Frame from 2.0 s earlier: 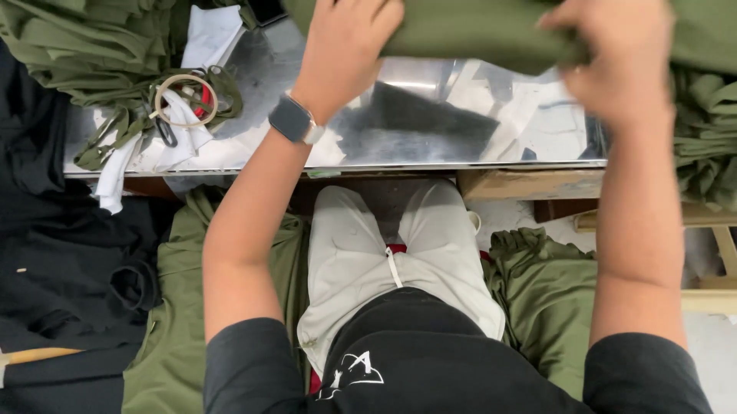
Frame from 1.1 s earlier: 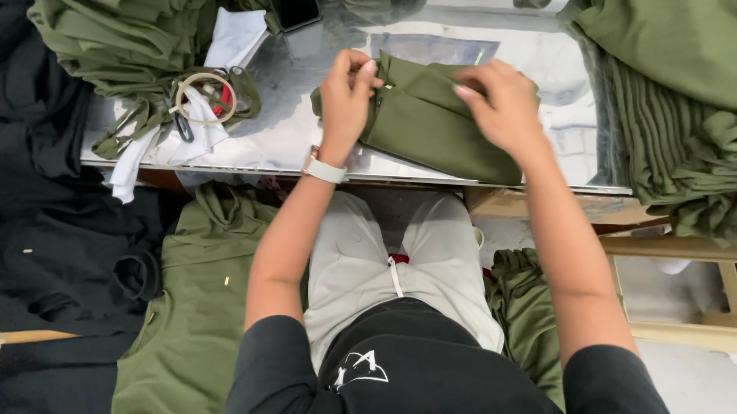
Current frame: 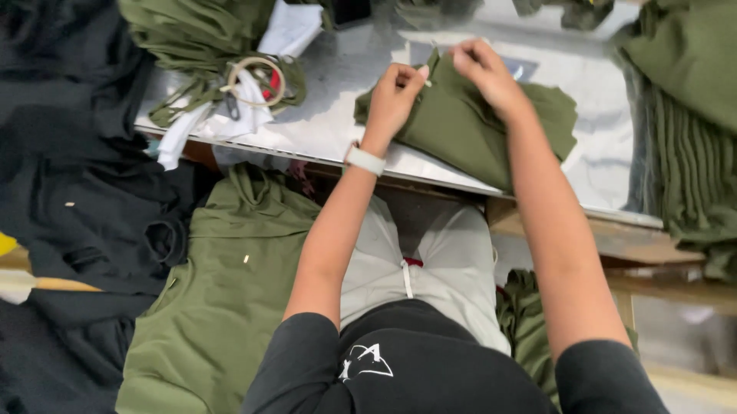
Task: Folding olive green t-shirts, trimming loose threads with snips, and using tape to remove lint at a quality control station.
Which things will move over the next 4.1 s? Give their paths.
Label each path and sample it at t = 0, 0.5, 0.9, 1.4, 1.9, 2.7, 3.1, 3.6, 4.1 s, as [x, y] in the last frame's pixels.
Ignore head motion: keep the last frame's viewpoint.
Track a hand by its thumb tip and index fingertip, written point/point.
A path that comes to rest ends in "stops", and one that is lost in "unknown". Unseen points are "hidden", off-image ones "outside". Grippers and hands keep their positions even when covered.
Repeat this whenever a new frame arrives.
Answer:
folded olive green t-shirt: [466, 124] [471, 139] [410, 138] outside hidden hidden hidden hidden hidden
left hand: [423, 74]/[415, 79] [410, 171]/[395, 151] [393, 113]/[361, 86] outside outside [410, 121]/[412, 107] [420, 148]/[419, 127] stops
right hand: [454, 69]/[454, 56] [443, 99]/[460, 87] [417, 77]/[426, 68] [437, 64]/[440, 61] [442, 65]/[444, 57] [432, 74]/[434, 70] [481, 237]/[481, 240] [515, 322]/[556, 293] [562, 350]/[556, 345]

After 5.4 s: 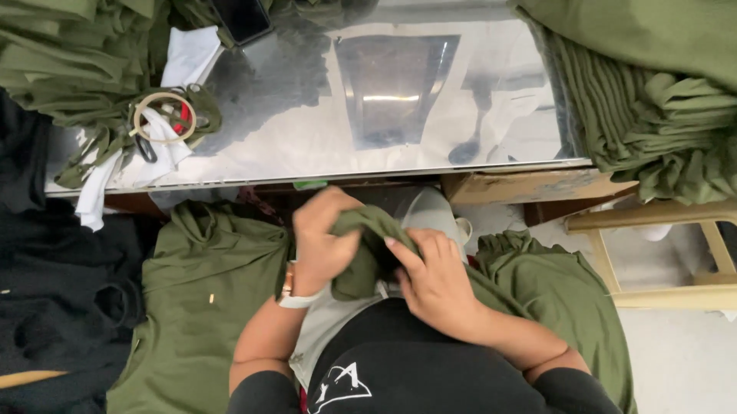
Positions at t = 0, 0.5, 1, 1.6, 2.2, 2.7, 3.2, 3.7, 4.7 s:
olive green t-shirt: [461, 282] [376, 232] [476, 96] [375, 105] [386, 125] [388, 124] [375, 116] [392, 126] [399, 126]
black thread snips: [144, 146] [144, 146] [144, 146] [144, 146] [144, 146] [144, 146] hidden hidden [383, 147]
left hand: [359, 218]/[369, 212] [204, 221]/[177, 205] [518, 205]/[538, 179] [318, 184]/[326, 158] [316, 23]/[321, 30] [341, 24]/[333, 35] [162, 76]/[157, 80] [111, 153]/[102, 127] [378, 151]/[370, 143]
right hand: [403, 266]/[389, 236] [587, 234]/[568, 191] [437, 78]/[432, 72] [470, 168]/[482, 129] [342, 54]/[355, 18] [356, 67]/[358, 9] [358, 75]/[354, 17] [378, 158]/[385, 124] [390, 131]/[392, 141]

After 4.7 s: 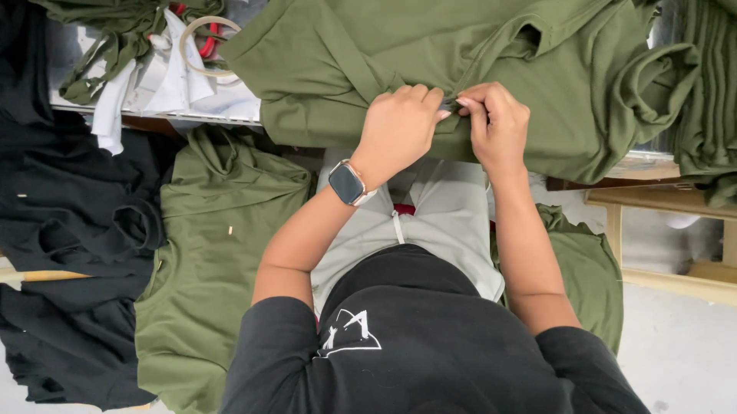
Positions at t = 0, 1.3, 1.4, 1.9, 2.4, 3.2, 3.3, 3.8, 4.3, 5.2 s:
olive green t-shirt: [461, 75] [454, 67] [452, 66] [450, 67] [454, 57] [454, 60] [455, 61] [461, 58] [454, 59] [452, 64]
black thread snips: [447, 107] [452, 103] [445, 95] [374, 62] [434, 66] [334, 84] [339, 82] [499, 106] [505, 118] [442, 102]
left hand: [442, 113]/[434, 102] [446, 107]/[428, 115] [440, 100]/[430, 102] [379, 79]/[365, 71] [421, 100]/[420, 72] [346, 78]/[332, 79] [355, 79]/[334, 78] [501, 123]/[494, 100] [508, 133]/[493, 120] [442, 125]/[436, 96]
right hand: [464, 93]/[462, 105] [468, 89]/[469, 98] [483, 85]/[484, 97] [432, 120]/[451, 87] [548, 74]/[554, 42] [572, 101]/[591, 117] [556, 103]/[581, 113] [530, 113]/[530, 113] [522, 110]/[524, 116] [540, 115]/[549, 115]

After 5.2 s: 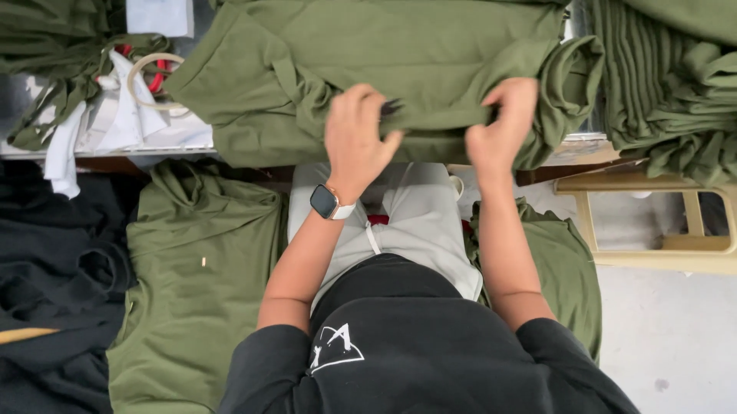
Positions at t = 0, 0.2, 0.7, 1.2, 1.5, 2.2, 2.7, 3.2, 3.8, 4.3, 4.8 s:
black thread snips: [389, 108] [326, 124] [296, 103] [319, 104] [323, 96] [398, 104] [446, 106] [441, 106] [434, 92] [429, 86] [444, 98]
left hand: [393, 130]/[381, 102] [331, 130]/[326, 112] [322, 103]/[336, 87] [319, 109]/[319, 85] [337, 107]/[322, 91] [405, 111]/[398, 100] [446, 110]/[428, 109] [450, 124]/[431, 106] [427, 102]/[423, 92] [424, 93]/[421, 85] [424, 114]/[428, 101]
right hand: [481, 109]/[487, 108] [514, 94]/[526, 85] [503, 91]/[514, 115] [497, 89]/[511, 111] [475, 99]/[485, 100] [470, 110]/[466, 108] [473, 105]/[465, 111] [503, 95]/[492, 111] [462, 110]/[465, 107] [473, 98]/[464, 104] [481, 92]/[473, 97]

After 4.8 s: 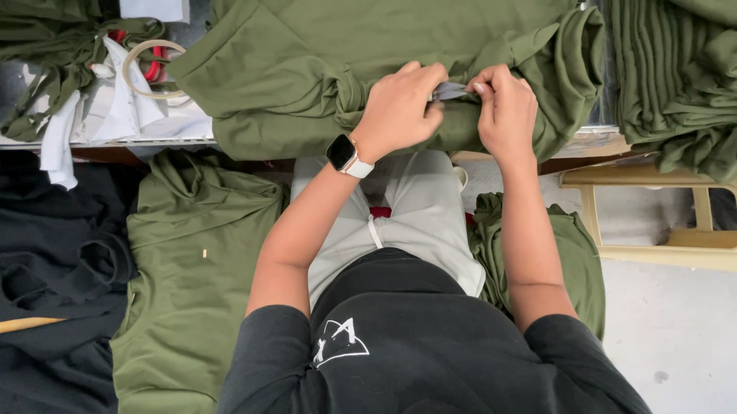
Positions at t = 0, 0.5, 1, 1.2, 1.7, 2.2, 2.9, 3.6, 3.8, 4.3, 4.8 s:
black thread snips: [450, 91] [466, 95] [452, 84] [453, 84] [455, 86] [455, 88] [457, 87] [402, 60] [380, 50] [371, 94] [405, 110]
left hand: [429, 107]/[433, 93] [456, 96]/[445, 95] [454, 98]/[438, 79] [455, 97]/[437, 80] [455, 100]/[437, 79] [450, 98]/[439, 77] [455, 93]/[437, 90] [453, 70]/[432, 77] [382, 59]/[380, 70] [381, 99]/[368, 96] [397, 119]/[402, 107]
right hand: [488, 84]/[480, 90] [487, 82]/[480, 87] [490, 84]/[486, 86] [475, 92]/[472, 90] [483, 83]/[483, 86] [477, 89]/[470, 89] [489, 85]/[484, 90] [492, 81]/[488, 86] [486, 78]/[490, 93] [423, 97]/[415, 89] [410, 106]/[419, 104]

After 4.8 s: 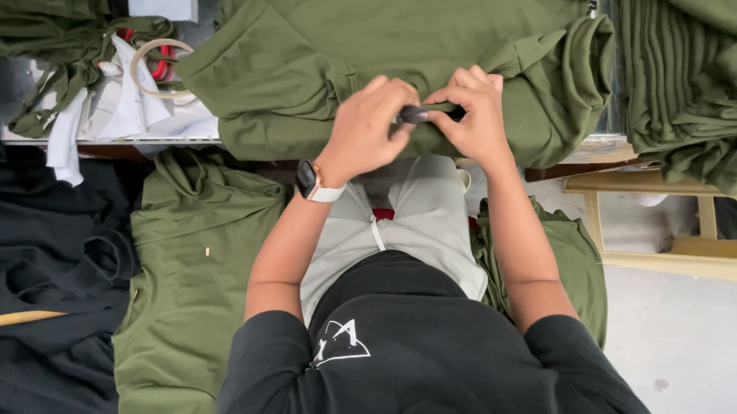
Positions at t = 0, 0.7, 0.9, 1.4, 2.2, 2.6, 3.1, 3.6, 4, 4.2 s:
black thread snips: [412, 114] [416, 114] [417, 112] [414, 109] [420, 100] [384, 100] [325, 104] [324, 106] [324, 103] [325, 99]
left hand: [404, 123]/[409, 111] [416, 115]/[398, 112] [416, 111]/[396, 113] [411, 113]/[407, 104] [420, 97]/[402, 90] [411, 135]/[371, 103] [350, 115]/[330, 107] [343, 113]/[329, 112] [344, 111]/[328, 111] [357, 103]/[335, 100]
right hand: [417, 110]/[426, 107] [421, 120]/[425, 119] [419, 120]/[426, 117] [418, 123]/[425, 119] [422, 124]/[425, 117] [420, 135]/[425, 114] [445, 99]/[446, 102] [445, 95]/[453, 103] [389, 110]/[388, 105] [389, 117]/[398, 119]

